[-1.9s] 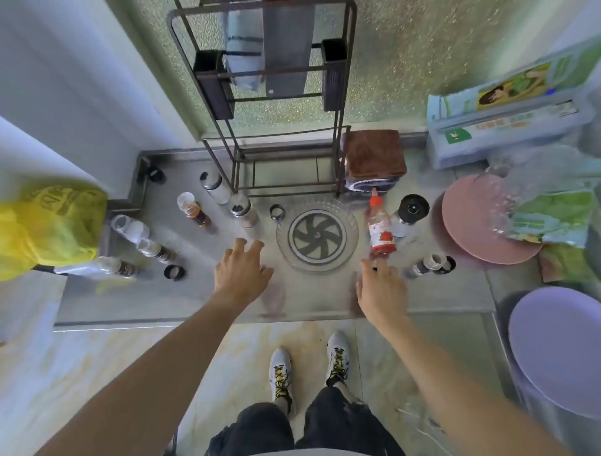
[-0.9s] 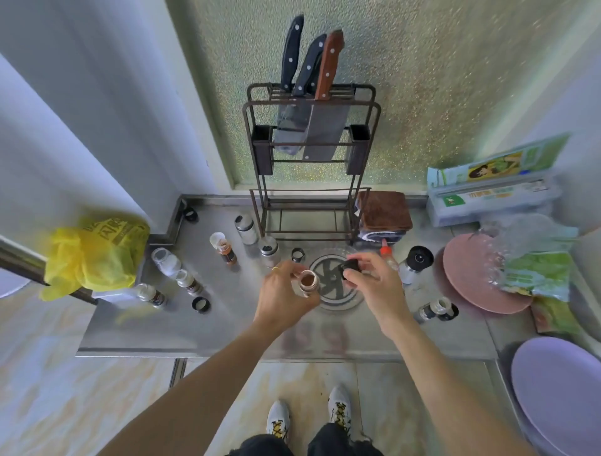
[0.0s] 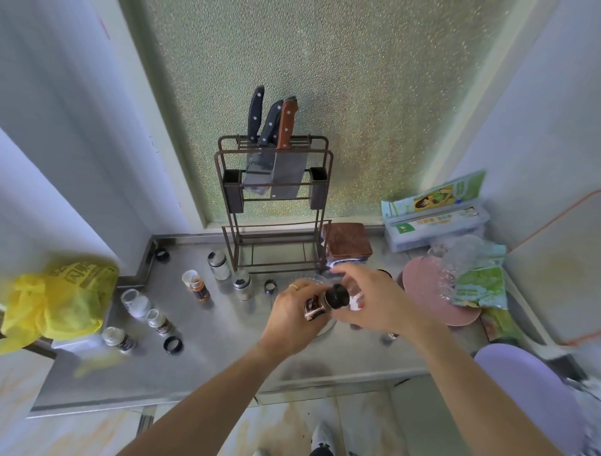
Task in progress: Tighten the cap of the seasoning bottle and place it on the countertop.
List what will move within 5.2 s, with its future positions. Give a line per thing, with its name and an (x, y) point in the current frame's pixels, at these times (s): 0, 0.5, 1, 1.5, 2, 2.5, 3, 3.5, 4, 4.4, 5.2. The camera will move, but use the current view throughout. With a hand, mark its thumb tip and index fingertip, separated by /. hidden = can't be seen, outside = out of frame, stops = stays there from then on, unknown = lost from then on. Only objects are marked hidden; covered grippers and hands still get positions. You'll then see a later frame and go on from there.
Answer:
small glass bottle of brown seasoning: (316, 306) (327, 312) (342, 322) (352, 341) stops
black screw cap: (337, 297) (349, 305) (366, 316) (367, 334) (354, 328) stops
small glass bottle of dark seasoning: (397, 328) (397, 328) (397, 328) (397, 328) (397, 328) (397, 328) (399, 325) (403, 294) (380, 300) (359, 307) (371, 326)
black screw cap: (413, 328) (413, 328) (413, 328) (413, 328) (413, 328) (413, 328) (424, 323) (438, 278) (409, 286) (383, 297) (395, 314)
left hand: (331, 314)/(334, 290) (345, 321)/(346, 298) (359, 330)/(362, 310) (368, 345)/(368, 330) (359, 332)/(354, 326) (414, 328)/(412, 303) (408, 324)/(406, 310) (427, 299)/(418, 285) (404, 303)/(403, 282) (377, 308)/(377, 291) (391, 323)/(391, 308)
right hand: (331, 310)/(332, 280) (349, 289)/(351, 285) (359, 328)/(366, 303) (361, 336)/(366, 321) (356, 335)/(356, 317) (428, 332)/(424, 320) (422, 326)/(427, 315) (439, 288)/(443, 265) (410, 296)/(400, 265) (381, 279)/(392, 294) (388, 319)/(391, 304)

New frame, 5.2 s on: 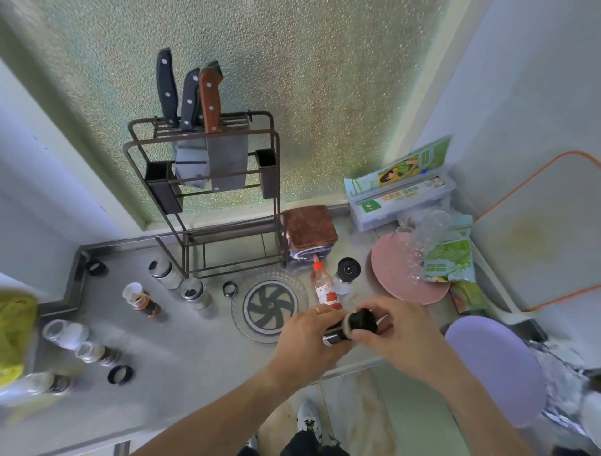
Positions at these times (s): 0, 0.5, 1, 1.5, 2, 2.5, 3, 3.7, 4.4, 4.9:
small glass bottle of dark seasoning: (338, 332) (374, 317) (371, 323) stops
black screw cap: (362, 322) (383, 306) (381, 315) stops
small glass bottle of pale seasoning: (98, 354) (98, 354) (98, 354) (98, 354) (98, 354) (98, 354) (97, 348) (98, 319) (119, 325) (125, 324)
black screw cap: (230, 289) (230, 289) (230, 289) (230, 289) (215, 306) (197, 327) (110, 335) (86, 300) (102, 318) (108, 316)
left hand: (358, 338)/(357, 319) (381, 336)/(382, 304) (379, 327)/(372, 304) (243, 295)/(238, 287) (182, 314)/(173, 306) (117, 364)/(99, 371) (92, 343)/(84, 344) (82, 334)/(65, 314) (103, 340)/(94, 311) (112, 336)/(102, 310)
right hand: (354, 336)/(356, 318) (383, 311)/(385, 298) (381, 320)/(382, 302) (264, 288)/(265, 275) (218, 290)/(219, 283) (185, 327)/(193, 319) (95, 348)/(97, 330) (92, 311)/(46, 296) (56, 305)/(121, 308) (71, 313)/(133, 307)

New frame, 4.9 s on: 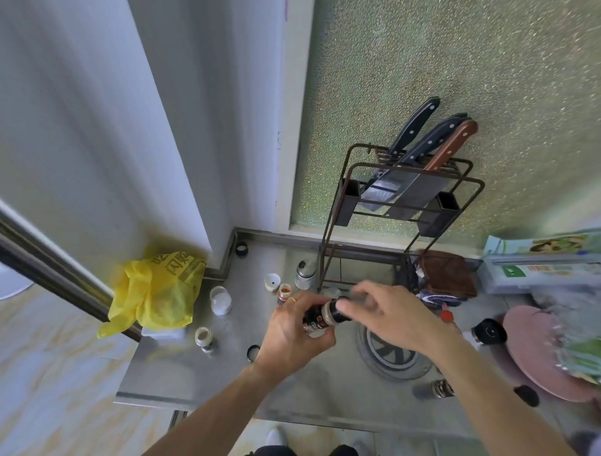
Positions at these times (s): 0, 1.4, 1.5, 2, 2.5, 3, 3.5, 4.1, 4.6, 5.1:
small glass bottle of pale seasoning: (318, 317) (333, 344) stops
black screw cap: (340, 310) (341, 330) stops
small glass seasoning bottle with dark label: (205, 339) (205, 339) (205, 339) (205, 339) (217, 340) (289, 311) (309, 326) (314, 337) (314, 345) (297, 348)
black screw cap: (254, 354) (254, 354) (254, 354) (254, 354) (264, 337) (304, 296) (330, 319) (332, 334) (333, 338) (304, 339)
left hand: (331, 327)/(330, 302) (333, 351)/(330, 330) (329, 349)/(324, 327) (225, 343)/(198, 347) (224, 335)/(211, 330) (294, 322)/(291, 291) (321, 340)/(322, 310) (324, 350)/(328, 321) (326, 358)/(328, 328) (304, 350)/(306, 331)
right hand: (338, 301)/(352, 308) (339, 332)/(343, 322) (339, 333)/(344, 320) (256, 357)/(251, 336) (260, 345)/(258, 328) (307, 311)/(293, 282) (315, 323)/(330, 300) (329, 315)/(331, 320) (328, 356)/(327, 323) (301, 341)/(304, 327)

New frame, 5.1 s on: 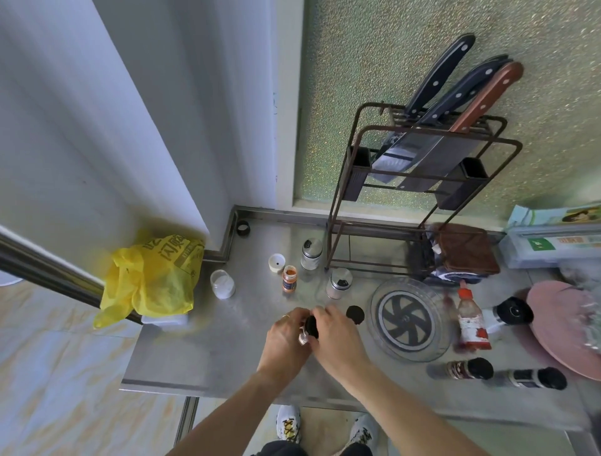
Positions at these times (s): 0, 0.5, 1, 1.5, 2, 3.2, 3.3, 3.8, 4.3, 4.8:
white seasoning bottle: (223, 284) (223, 284) (223, 284) (223, 284) (228, 282) (299, 284) (305, 289) (333, 314) (342, 323) (325, 323)
beige cap: (277, 262) (277, 262) (277, 261) (266, 255) (252, 255) (324, 267) (328, 272) (367, 305) (371, 315) (351, 314)
left hand: (312, 337)/(314, 317) (272, 322)/(286, 300) (263, 276)/(271, 252) (270, 256)/(261, 242) (237, 286)/(221, 260) (321, 297)/(310, 257) (325, 305)/(316, 263) (358, 336)/(353, 293) (373, 347)/(365, 302) (358, 349)/(348, 303)
right hand: (308, 329)/(311, 313) (299, 333)/(307, 307) (283, 271)/(285, 251) (268, 244)/(276, 234) (239, 249)/(247, 240) (315, 270)/(333, 256) (317, 280)/(333, 259) (357, 278)/(382, 289) (371, 309)/(406, 307) (349, 317)/(375, 299)

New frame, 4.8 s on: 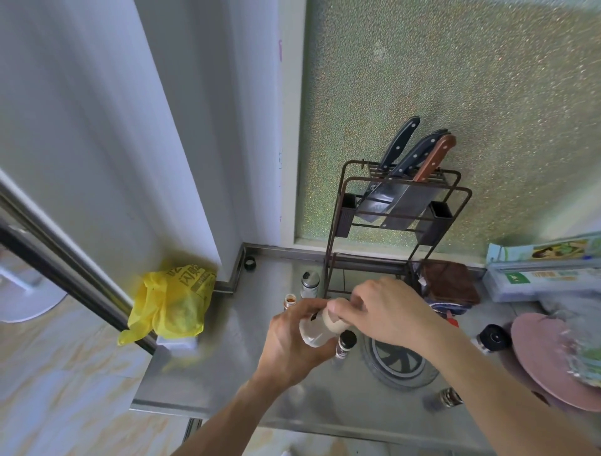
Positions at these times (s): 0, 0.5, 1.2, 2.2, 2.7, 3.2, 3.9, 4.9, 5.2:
white seasoning bottle: (316, 330) (289, 324) (258, 339) stops
beige cap: (335, 319) (310, 303) (254, 332) stops
small glass bottle of orange seasoning: (290, 301) (290, 301) (290, 301) (290, 301) (290, 301) (289, 301) (316, 270) (339, 278) (344, 291)
black screw cap: (250, 263) (250, 263) (250, 263) (273, 268) (289, 271) (307, 295) (339, 255) (363, 257) (370, 268)
left hand: (339, 343)/(332, 307) (312, 330)/(301, 299) (260, 343)/(256, 323) (251, 266)/(256, 258) (289, 271)/(288, 257) (293, 311)/(290, 290) (321, 285)/(323, 259) (334, 279)/(348, 269) (337, 272)/(357, 289)
right hand: (330, 313)/(353, 305) (295, 309)/(303, 293) (275, 325)/(274, 311) (288, 286)/(289, 274) (290, 284)/(291, 258) (303, 300)/(303, 281) (341, 269)/(330, 240) (372, 273)/(356, 243) (375, 282)/(363, 253)

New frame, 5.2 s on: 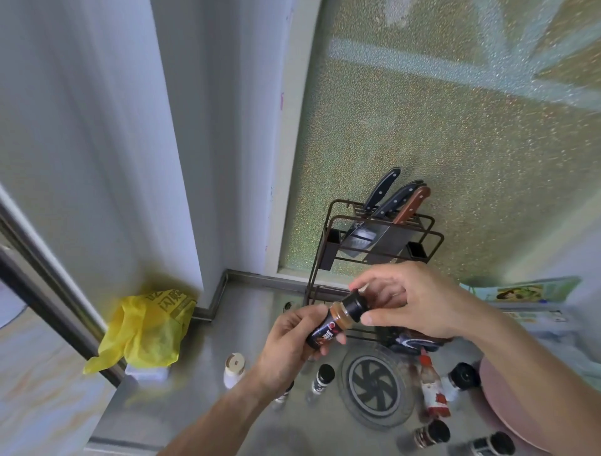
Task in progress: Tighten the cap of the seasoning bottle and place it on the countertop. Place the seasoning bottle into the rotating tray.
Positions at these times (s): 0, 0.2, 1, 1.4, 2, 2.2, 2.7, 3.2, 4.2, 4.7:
small glass bottle of orange seasoning: (330, 326) (331, 328) (324, 329) (321, 327) (276, 335) (270, 351) (272, 354) stops
black screw cap: (355, 306) (355, 307) (348, 304) (341, 305) (282, 324) (274, 339) (277, 342) stops
white glass shaker with metal lid: (288, 308) (288, 308) (288, 308) (288, 308) (288, 308) (288, 308) (288, 308) (293, 307) (357, 321) (371, 348)
left hand: (324, 307)/(341, 324) (324, 308)/(343, 328) (323, 311)/(340, 324) (316, 310)/(333, 323) (265, 328)/(282, 318) (257, 341)/(276, 333) (259, 344)/(276, 335) (292, 310)/(297, 293) (365, 341)/(362, 309) (372, 352)/(366, 338)
right hand: (359, 319)/(349, 291) (353, 313)/(356, 303) (345, 314)/(341, 295) (342, 318)/(335, 293) (275, 330)/(283, 313) (275, 341)/(278, 333) (281, 343)/(279, 336) (295, 354)/(299, 336) (349, 343)/(368, 313) (370, 355)/(376, 339)

